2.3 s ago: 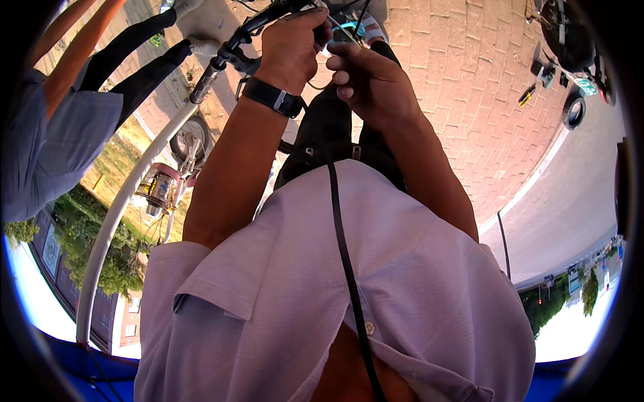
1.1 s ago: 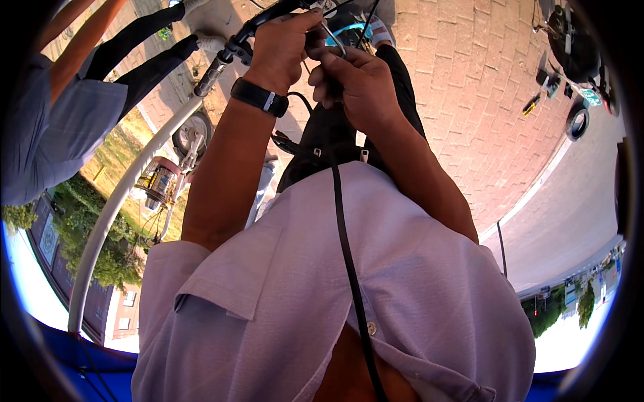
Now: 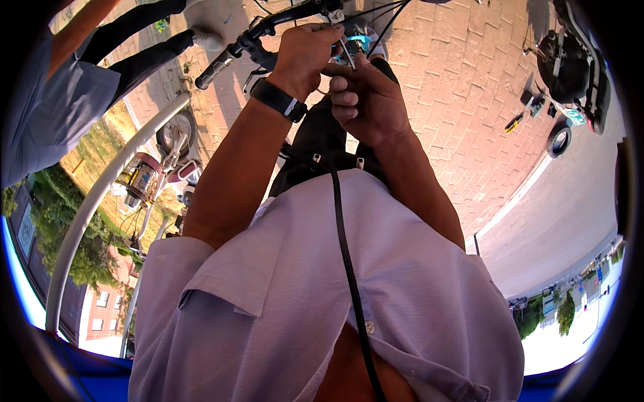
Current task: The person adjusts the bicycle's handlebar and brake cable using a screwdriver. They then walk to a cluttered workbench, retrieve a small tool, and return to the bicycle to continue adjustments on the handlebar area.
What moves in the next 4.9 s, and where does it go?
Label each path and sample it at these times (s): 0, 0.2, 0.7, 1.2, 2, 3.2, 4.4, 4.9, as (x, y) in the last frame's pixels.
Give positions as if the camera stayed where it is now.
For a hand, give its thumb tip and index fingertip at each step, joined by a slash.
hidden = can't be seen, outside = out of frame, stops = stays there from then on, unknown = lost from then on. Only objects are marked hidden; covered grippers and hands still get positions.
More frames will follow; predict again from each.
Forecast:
metal hex key: (346, 52) (353, 49) (348, 47) (342, 43) (352, 48) (345, 29) (364, 20) outside
left hand: (339, 29)/(343, 34) (341, 27)/(346, 33) (339, 26)/(345, 31) (340, 24)/(344, 33) (342, 25)/(348, 31) (348, 17)/(350, 32) (371, 16)/(372, 27) (258, 41)/(253, 41)
right hand: (353, 59)/(333, 70) (349, 58)/(331, 68) (359, 56)/(349, 65) (351, 56)/(337, 70) (355, 68)/(356, 84) (348, 51)/(340, 68) (368, 51)/(372, 51) outside

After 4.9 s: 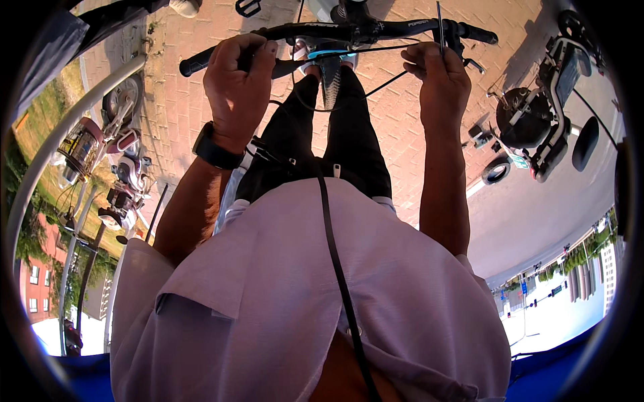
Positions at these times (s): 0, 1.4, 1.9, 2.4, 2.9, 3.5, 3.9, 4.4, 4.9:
metal hex key: (441, 27) outside outside outside (387, 18) (403, 12) (414, 9) (427, 5) (427, 5)
left hand: (271, 48)/(264, 45) (319, 42)/(289, 33) (318, 49)/(292, 36) (313, 45)/(295, 37) (316, 56)/(295, 58) (313, 54)/(294, 56) (311, 52)/(296, 45) (241, 39)/(249, 28) (237, 34)/(224, 62)
right hand: (433, 45)/(419, 44) (399, 3)/(410, 14) (398, 6)/(410, 18) (399, 7)/(411, 20) (396, 29)/(406, 39) (428, 13)/(437, 31) (432, 16)/(436, 34) stops

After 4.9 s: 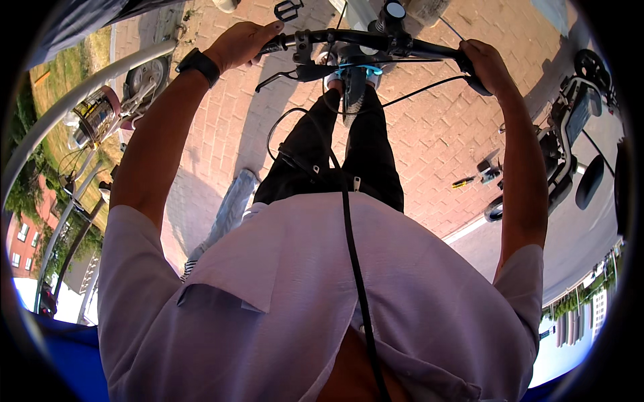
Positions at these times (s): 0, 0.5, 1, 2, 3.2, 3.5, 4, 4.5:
metal hex key: (454, 30) (463, 26) (446, 22) (521, 126) (464, 154) (462, 149) stops
left hand: (279, 27)/(260, 52) (276, 26)/(262, 38) (308, 22)/(288, 32) (199, 43)/(217, 53) (215, 109)/(225, 114) (221, 115)/(229, 119) (227, 117)/(233, 121) (232, 119)/(239, 123)
right hand: (462, 42)/(462, 55) (467, 40)/(468, 51) (456, 33)/(458, 48) (512, 134)/(505, 129) (460, 160)/(454, 158) (459, 156)/(453, 154) (458, 153)/(451, 151) (461, 153)/(461, 145)

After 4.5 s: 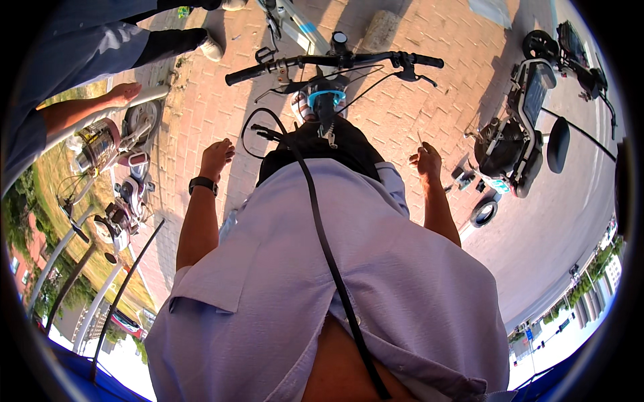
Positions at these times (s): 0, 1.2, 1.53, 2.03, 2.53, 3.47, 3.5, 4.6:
metal hex key: (420, 141) (414, 142) (416, 142) (424, 141) (424, 142) (413, 154) (413, 154) (411, 149)
left hand: (228, 140)/(232, 145) (234, 144)/(239, 149) (235, 145)/(240, 150) (236, 140)/(241, 145) (238, 136)/(243, 143) (241, 142)/(246, 147) (241, 142)/(246, 147) (244, 133)/(248, 137)
right hand: (420, 147)/(420, 142) (411, 150)/(417, 139) (417, 142)/(414, 141) (418, 136)/(412, 138) (421, 134)/(415, 140) (419, 131)/(412, 137) (419, 131)/(411, 137) (415, 122)/(408, 128)

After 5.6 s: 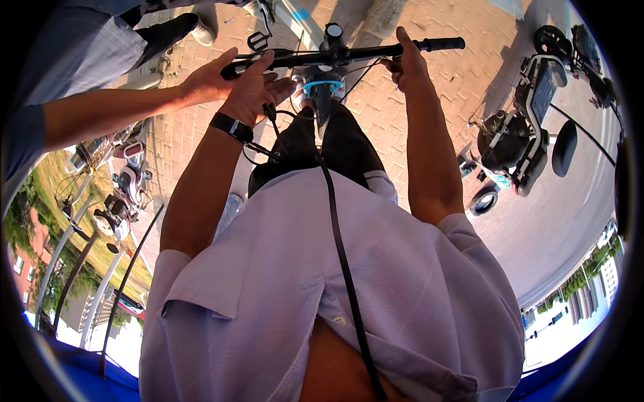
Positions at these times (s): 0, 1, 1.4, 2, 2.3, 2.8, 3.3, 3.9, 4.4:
metal hex key: (396, 82) (395, 81) (395, 84) (398, 84) (397, 85) (398, 85) (392, 82) (388, 82) (376, 130)
left hand: (268, 52)/(281, 73) (263, 50)/(271, 49) (264, 50)/(272, 49) (264, 49)/(274, 48) (264, 60)/(277, 63) (325, 80)/(322, 61) (327, 69)/(319, 52) (331, 71)/(315, 53) (331, 70)/(314, 50)
right hand: (400, 30)/(394, 50) (399, 39)/(396, 48) (399, 42)/(397, 47) (401, 41)/(399, 48) (401, 41)/(399, 48) (400, 42)/(399, 48) (398, 39)/(397, 47) (397, 39)/(391, 47) (380, 91)/(373, 92)

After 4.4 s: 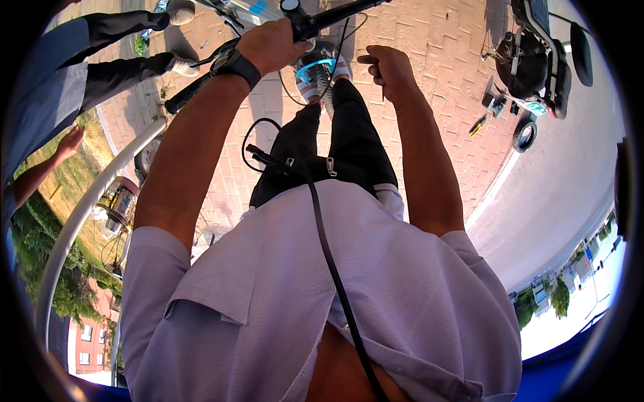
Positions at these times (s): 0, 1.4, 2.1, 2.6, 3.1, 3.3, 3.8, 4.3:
metal hex key: (383, 90) (327, 42) (321, 42) (317, 39) (324, 45) (326, 45) (323, 39) (320, 38)
right hand: (369, 47)/(363, 52) (335, 58)/(332, 52) (332, 68)/(328, 62) (327, 58)/(317, 57) (330, 65)/(333, 58) (334, 67)/(339, 58) (335, 54)/(321, 55) (330, 53)/(314, 54)

